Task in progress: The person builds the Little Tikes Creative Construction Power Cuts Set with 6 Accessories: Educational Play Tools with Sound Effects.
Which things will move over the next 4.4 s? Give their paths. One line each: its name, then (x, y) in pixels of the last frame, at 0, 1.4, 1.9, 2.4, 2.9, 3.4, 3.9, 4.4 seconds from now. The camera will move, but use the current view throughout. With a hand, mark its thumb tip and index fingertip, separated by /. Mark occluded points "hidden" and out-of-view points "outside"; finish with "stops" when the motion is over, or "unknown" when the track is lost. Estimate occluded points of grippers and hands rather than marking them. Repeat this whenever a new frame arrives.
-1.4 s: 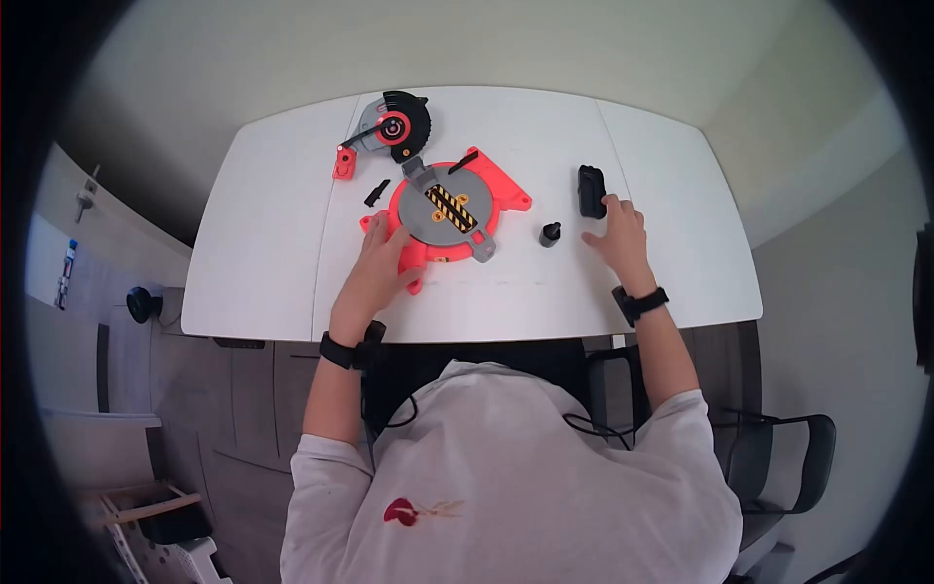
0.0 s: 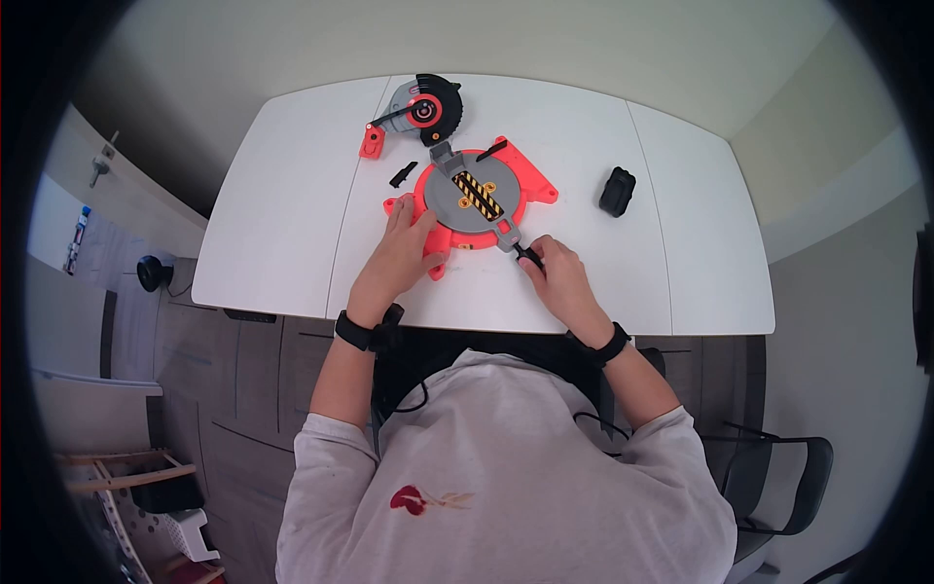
right hand: (521, 264)/(536, 248) (521, 261)/(530, 244) (516, 259)/(531, 244) (517, 259)/(526, 237) (517, 253)/(533, 243) stops

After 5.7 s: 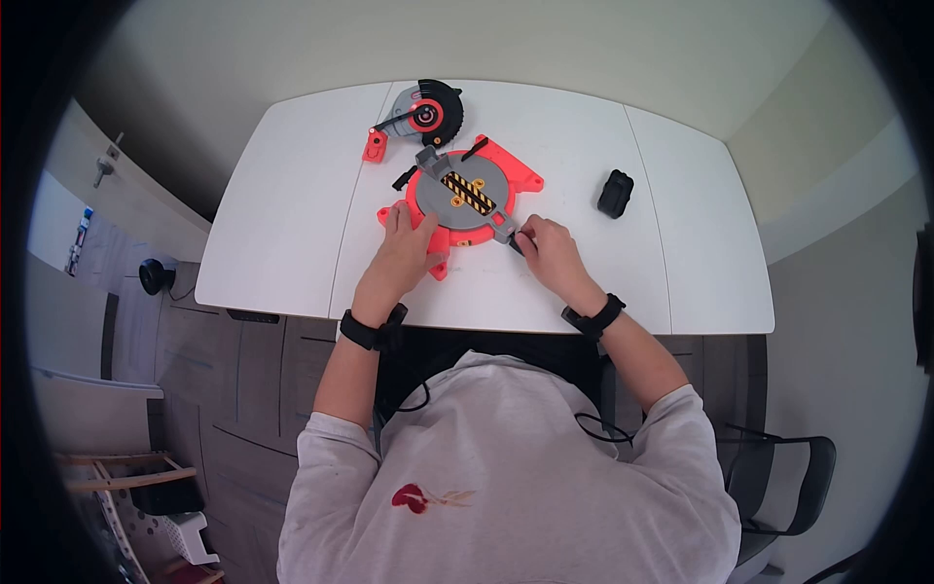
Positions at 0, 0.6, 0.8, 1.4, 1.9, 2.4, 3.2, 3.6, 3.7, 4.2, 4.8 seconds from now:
black and red toy saw head with handle: (425, 115) (425, 115) (425, 115) (425, 115) (425, 115) (428, 116) (416, 78) (442, 102) (437, 105) (440, 99) (463, 131)
left hand: (440, 259)/(432, 218) (440, 259)/(432, 218) (440, 260)/(432, 219) (441, 261)/(433, 219) (438, 263)/(433, 223) (387, 147)/(378, 126) (410, 119)/(405, 98) (431, 147)/(432, 120) (430, 144)/(433, 122) (429, 145)/(435, 122) (440, 162)/(442, 133)

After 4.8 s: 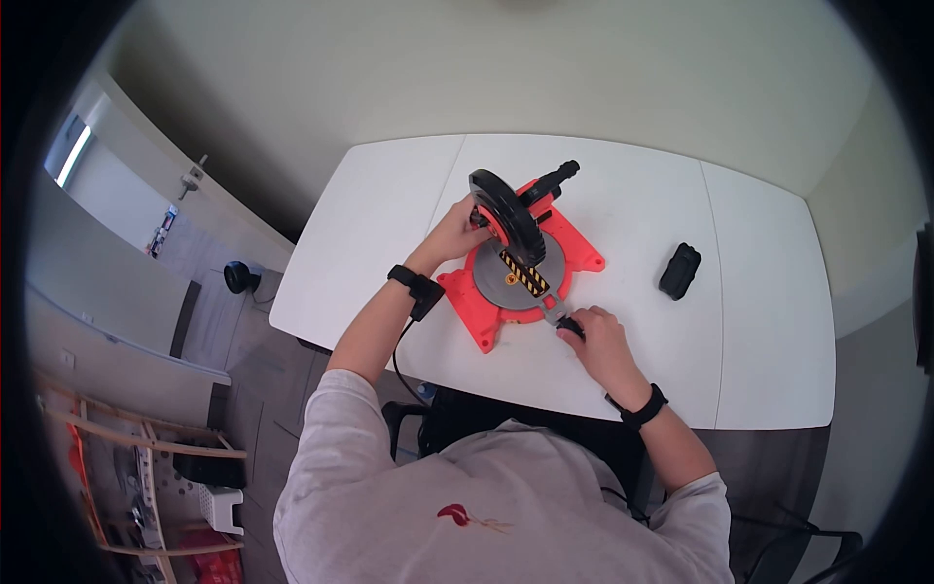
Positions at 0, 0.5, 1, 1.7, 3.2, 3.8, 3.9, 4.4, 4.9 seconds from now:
left hand: (495, 233)/(499, 203) (448, 293)/(455, 256) (453, 320)/(463, 262) (451, 306)/(460, 263) (502, 314)/(499, 290) (497, 310)/(507, 283) (499, 308)/(509, 284) (497, 308)/(502, 292) (499, 311)/(507, 287)

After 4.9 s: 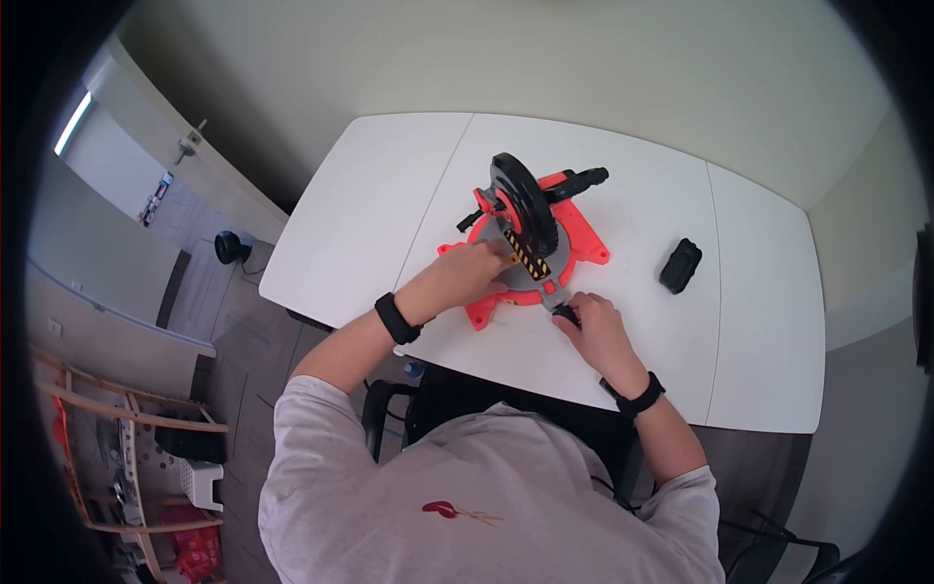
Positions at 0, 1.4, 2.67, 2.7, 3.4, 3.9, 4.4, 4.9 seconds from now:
black and red toy saw head with handle: (525, 201) (525, 201) (525, 201) (525, 201) (525, 201) (525, 201) (529, 207) (539, 217)
left hand: (498, 291)/(508, 267) (497, 290)/(510, 271) (487, 288)/(494, 265) (486, 289)/(493, 265) (476, 215)/(474, 193) (507, 190)/(508, 153) (529, 197)/(532, 168) (553, 210)/(547, 199)

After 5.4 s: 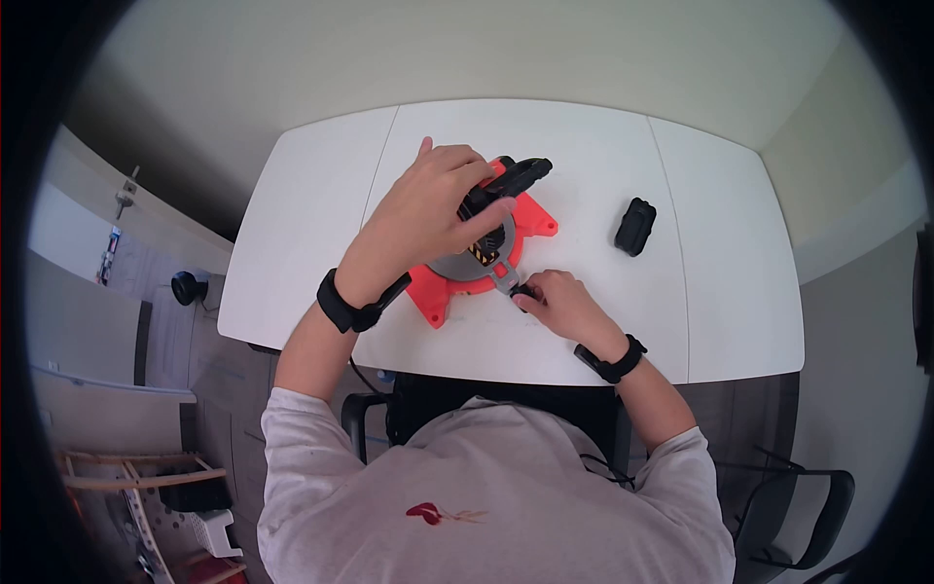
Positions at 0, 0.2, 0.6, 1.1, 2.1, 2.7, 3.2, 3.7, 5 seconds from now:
black and red toy saw head with handle: (480, 204) (483, 204) (469, 190) (472, 200) (465, 194) (466, 192) (461, 184) (460, 185) (429, 134)
left hand: (499, 203)/(490, 178) (500, 210)/(489, 182) (486, 194)/(474, 176) (489, 219)/(477, 169) (444, 230)/(421, 152) (437, 198)/(438, 179) (436, 199)/(432, 184) (436, 198)/(425, 188) (421, 178)/(415, 165)
right hand: (518, 301)/(533, 298) (517, 301)/(532, 298) (517, 301)/(533, 300) (518, 301)/(533, 301) (517, 301)/(531, 301) (518, 301)/(532, 302) (518, 301)/(533, 300) (521, 299)/(531, 290) (517, 300)/(508, 260)

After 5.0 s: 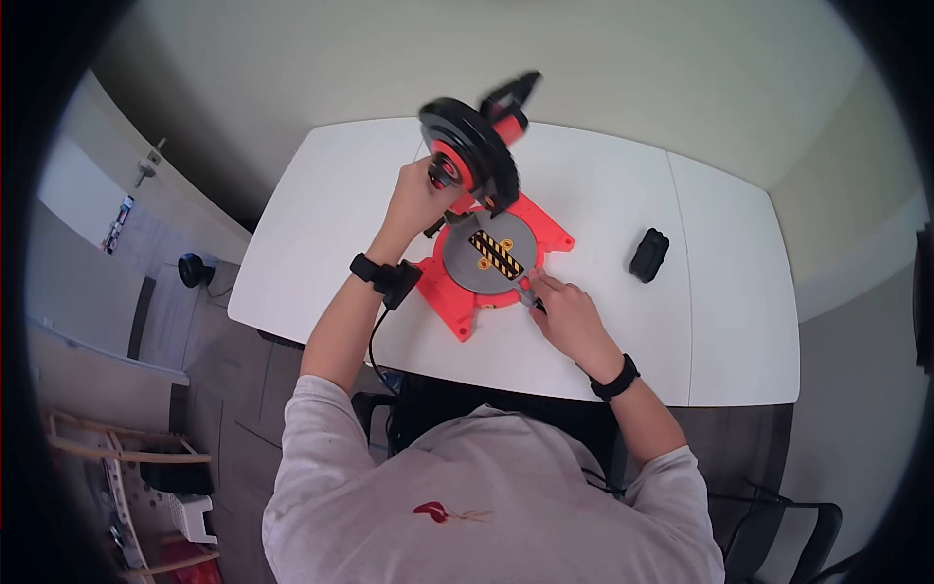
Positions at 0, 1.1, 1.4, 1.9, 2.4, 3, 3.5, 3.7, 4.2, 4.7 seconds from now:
black and red toy saw head with handle: (471, 147) (457, 159) (477, 187) (488, 202) (499, 212) stops
left hand: (462, 188)/(457, 175) (456, 199)/(455, 185) (464, 211)/(465, 190) (465, 218)/(469, 195) (471, 223)/(476, 192) (455, 290)/(442, 251) (462, 310)/(443, 250) (462, 312)/(443, 249) (434, 302)/(428, 249) (442, 292)/(444, 251)
right hand: (538, 314)/(533, 275) (534, 315)/(533, 274) (532, 314)/(536, 274) (534, 313)/(535, 275) (548, 293)/(546, 279) (563, 254)/(563, 245) (573, 250)/(560, 238) (568, 254)/(562, 245) (566, 254)/(555, 238) (558, 264)/(556, 240)

